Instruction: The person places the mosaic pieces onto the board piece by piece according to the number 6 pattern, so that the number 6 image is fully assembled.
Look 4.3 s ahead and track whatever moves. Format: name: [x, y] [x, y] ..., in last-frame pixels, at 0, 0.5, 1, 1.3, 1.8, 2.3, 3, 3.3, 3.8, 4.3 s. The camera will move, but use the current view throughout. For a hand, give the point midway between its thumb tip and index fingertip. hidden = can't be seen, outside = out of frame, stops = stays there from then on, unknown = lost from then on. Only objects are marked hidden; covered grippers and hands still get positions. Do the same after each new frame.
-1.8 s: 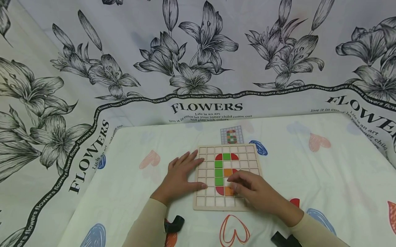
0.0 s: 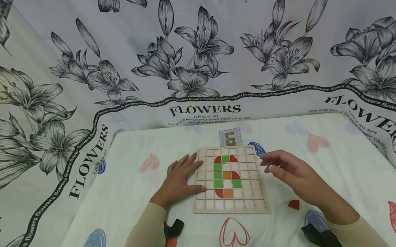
red quarter-circle mosaic piece: [294, 204] [294, 204] [294, 204] [294, 204] [294, 201] [295, 198] [292, 188] [282, 184] [260, 181] hidden
right hand: [263, 165] [277, 172] [284, 183] [285, 194] [288, 203] [288, 202] [284, 192] [277, 187] [257, 182] unknown

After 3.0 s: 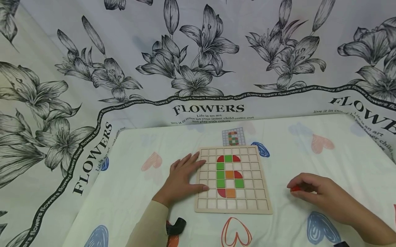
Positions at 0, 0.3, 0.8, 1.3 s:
red quarter-circle mosaic piece: [296, 189] [286, 184] [264, 181] hidden
right hand: [288, 192] [280, 188] [260, 182] unknown

